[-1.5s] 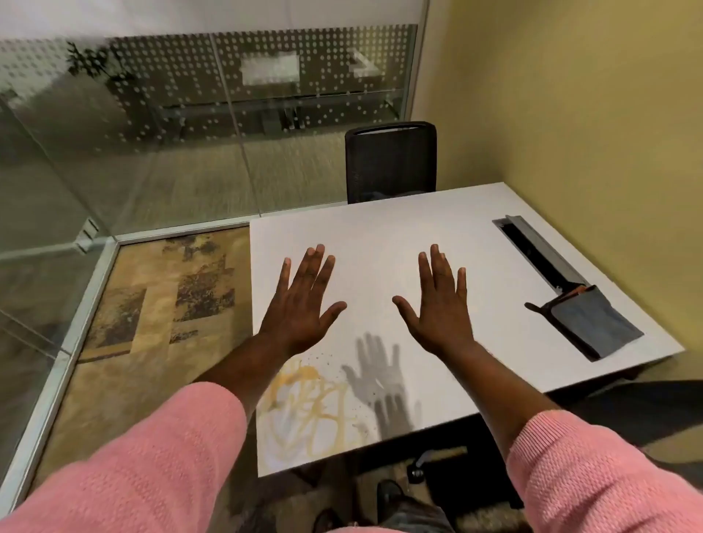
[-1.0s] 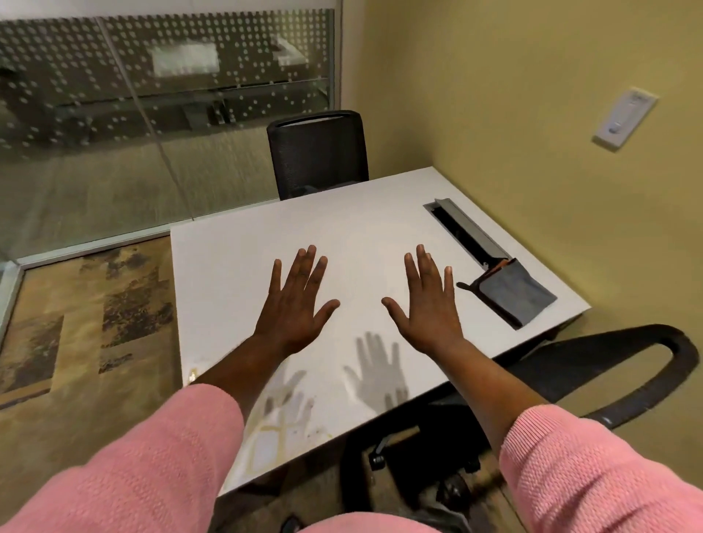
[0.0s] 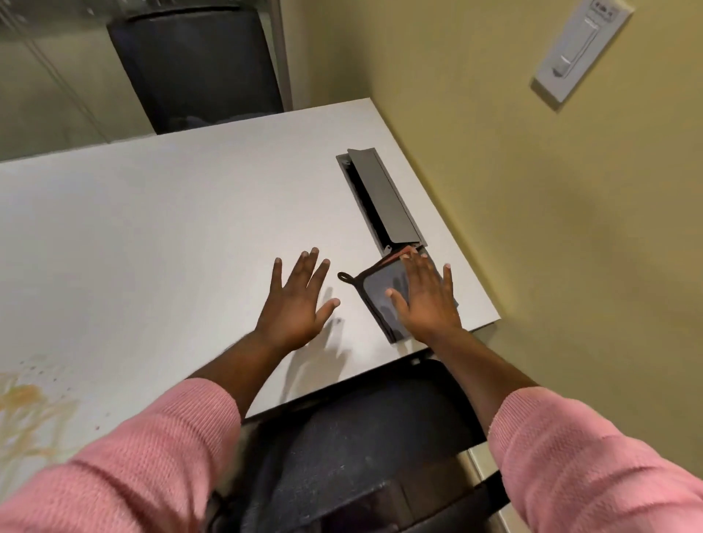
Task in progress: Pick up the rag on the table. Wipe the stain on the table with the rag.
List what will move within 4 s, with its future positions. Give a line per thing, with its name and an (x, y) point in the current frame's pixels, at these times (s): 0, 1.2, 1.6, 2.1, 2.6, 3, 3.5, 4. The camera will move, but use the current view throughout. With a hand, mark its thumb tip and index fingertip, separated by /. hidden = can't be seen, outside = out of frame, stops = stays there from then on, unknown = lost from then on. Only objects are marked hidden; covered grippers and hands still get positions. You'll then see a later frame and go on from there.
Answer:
gray and orange rag with black trim: (404, 293) (402, 300) (395, 310) (363, 293) (256, 318) (88, 417) (8, 505) (70, 468)
left hand: (336, 298)/(325, 260) (370, 281)/(365, 282) (363, 288)/(358, 290) (325, 282)/(326, 287) (199, 321)/(199, 325) (2, 434)/(8, 435) outside outside
right hand: (394, 290)/(410, 256) (414, 268)/(416, 252) (415, 276)/(412, 269) (398, 275)/(394, 264) (293, 303)/(283, 291) (130, 389)/(121, 377) (42, 463)/(41, 450) (90, 426)/(98, 418)

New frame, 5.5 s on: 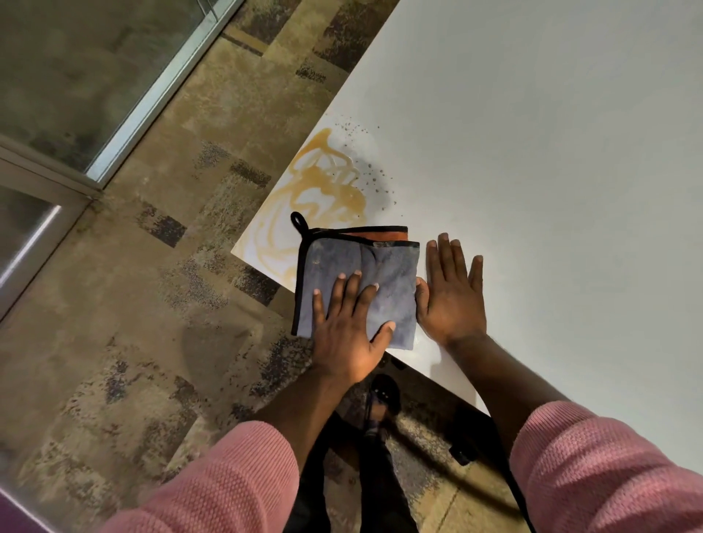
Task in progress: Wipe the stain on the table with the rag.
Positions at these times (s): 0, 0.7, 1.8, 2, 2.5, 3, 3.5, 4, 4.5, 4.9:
gray and orange rag with black trim: (357, 288) (358, 298) (316, 258) (322, 286) (295, 255) (266, 245) (302, 268) (349, 298) (382, 317) (411, 294)
left hand: (387, 325)/(370, 286) (386, 281)/(385, 255) (335, 232)/(335, 215) (341, 262)/(340, 244) (309, 231)/(308, 214) (270, 220)/(267, 204) (322, 243)/(325, 226) (378, 279)/(384, 260) (422, 299)/(431, 281) (419, 272)/(425, 244)
right hand: (425, 277)/(439, 245) (426, 277)/(438, 245) (406, 274)/(417, 242) (405, 274)/(417, 242) (405, 274)/(416, 241) (405, 275)/(416, 240) (404, 273)/(415, 240) (418, 269)/(423, 236) (455, 285)/(463, 249) (452, 278)/(470, 242)

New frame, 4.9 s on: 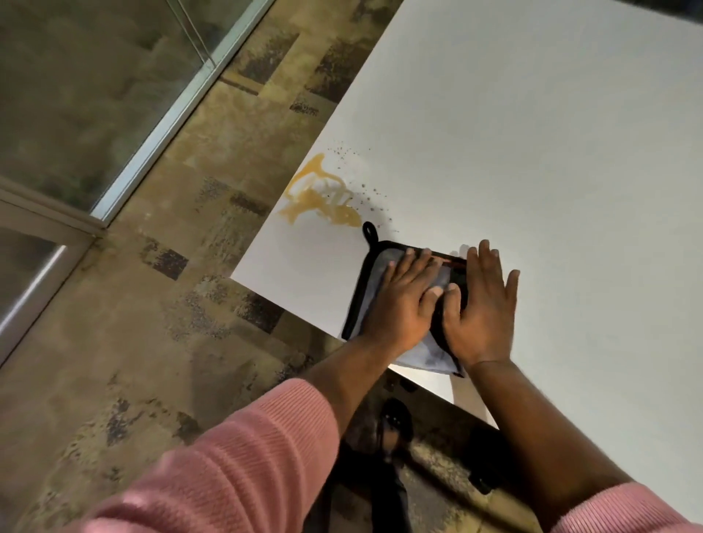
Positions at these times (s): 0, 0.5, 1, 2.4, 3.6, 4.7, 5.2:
gray and orange rag with black trim: (412, 308) (420, 302) (413, 305) (413, 230) (390, 228) (374, 184) (353, 168)
left hand: (419, 284)/(422, 257) (332, 284)/(328, 250) (333, 295)/(336, 252) (331, 298)/(337, 249) (305, 257)/(277, 231) stops
right hand: (452, 289)/(467, 252) (367, 293)/(392, 254) (363, 306)/(387, 269) (376, 227)/(378, 198) (348, 229)/(350, 197) (339, 187)/(341, 161) (320, 174)/(318, 152)

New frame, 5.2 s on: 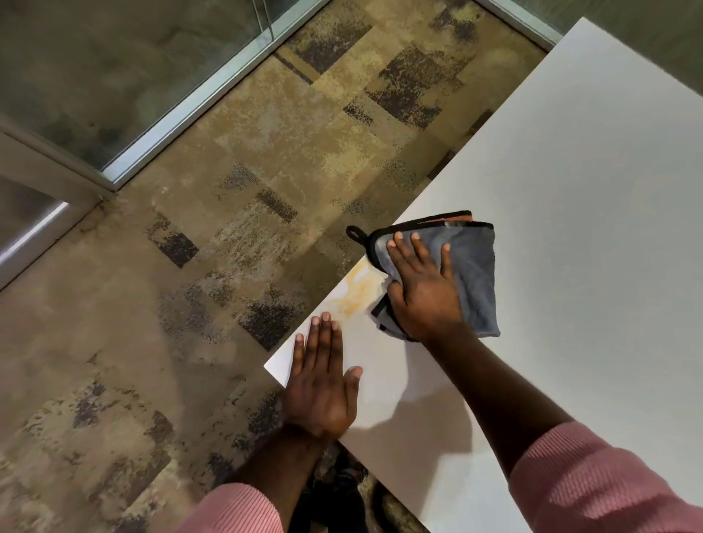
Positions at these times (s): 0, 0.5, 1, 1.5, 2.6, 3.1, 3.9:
gray and orange rag with black trim: (436, 276) (420, 282) (361, 387) (362, 378) (423, 234) (368, 290) (329, 327)
left hand: (353, 365)/(330, 323) (353, 366)/(329, 324) (329, 391)/(302, 340) (421, 400)/(390, 338) (465, 241)/(461, 208) (398, 275)/(388, 246) (357, 300)/(345, 266)
right hand: (397, 274)/(397, 238) (378, 282)/(379, 244) (311, 419)/(305, 368) (469, 388)/(481, 351) (465, 353)/(481, 316) (465, 354)/(483, 315) (459, 357)/(476, 316)

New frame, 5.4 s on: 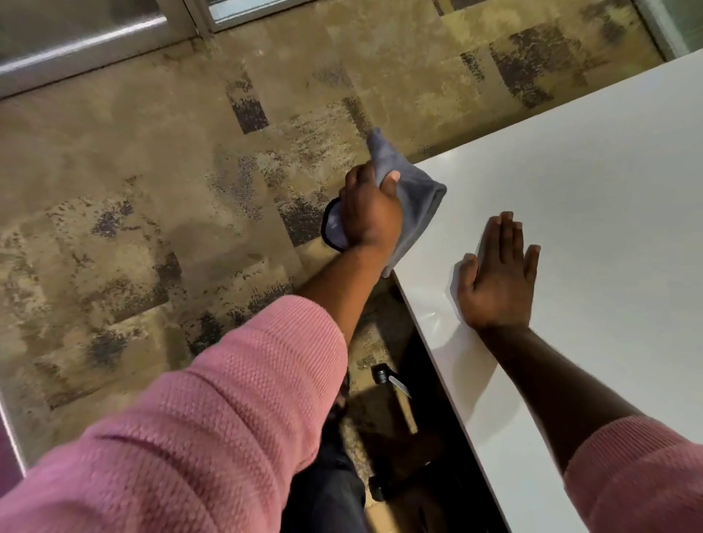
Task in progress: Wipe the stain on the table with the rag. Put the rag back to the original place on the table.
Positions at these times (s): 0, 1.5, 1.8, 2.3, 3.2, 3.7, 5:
gray and orange rag with black trim: (387, 204) (467, 397) (465, 390) (403, 254) (402, 206) (409, 206) (542, 227)
left hand: (390, 177)/(372, 171) (476, 409)/(459, 374) (472, 409)/(453, 374) (407, 260)/(396, 235) (443, 212)/(432, 168) (432, 187)/(474, 167) (584, 172)/(591, 176)
right hand: (474, 256)/(502, 221) (476, 258)/(504, 222) (476, 258)/(503, 222) (475, 258)/(500, 224) (472, 259)/(499, 223) (486, 241)/(488, 222) (637, 306)/(628, 295)

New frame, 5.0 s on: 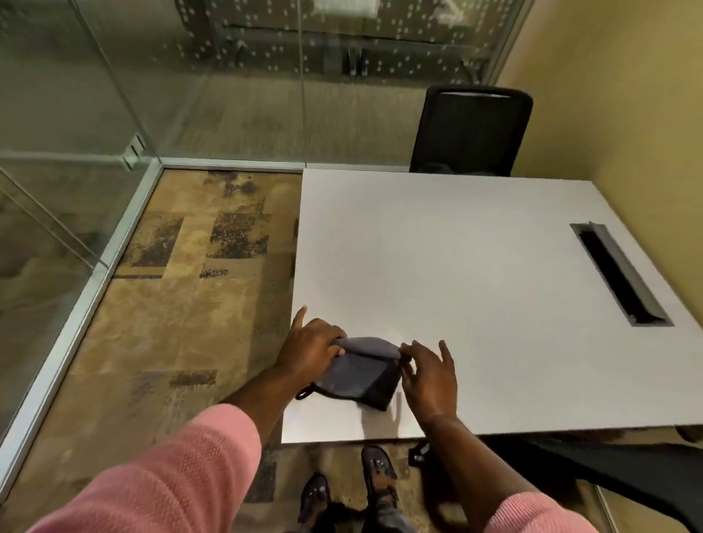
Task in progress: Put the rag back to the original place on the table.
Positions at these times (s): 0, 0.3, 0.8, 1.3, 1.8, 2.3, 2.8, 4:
gray and orange rag with black trim: (360, 371) (410, 335) (493, 320) (596, 306) (634, 330) (672, 359) (700, 368) (680, 368)
left hand: (343, 342)/(346, 338) (389, 307)/(392, 304) (483, 284)/(486, 279) (586, 272)/(587, 266) (621, 297)/(626, 291) (672, 325)/(676, 323) (696, 337)/(697, 336) (676, 371)/(670, 352)
right hand: (408, 356)/(403, 352) (462, 333)/(458, 328) (560, 324)/(552, 317) (653, 315)/(665, 310) (691, 351)/(700, 349) outside outside (671, 376)/outside

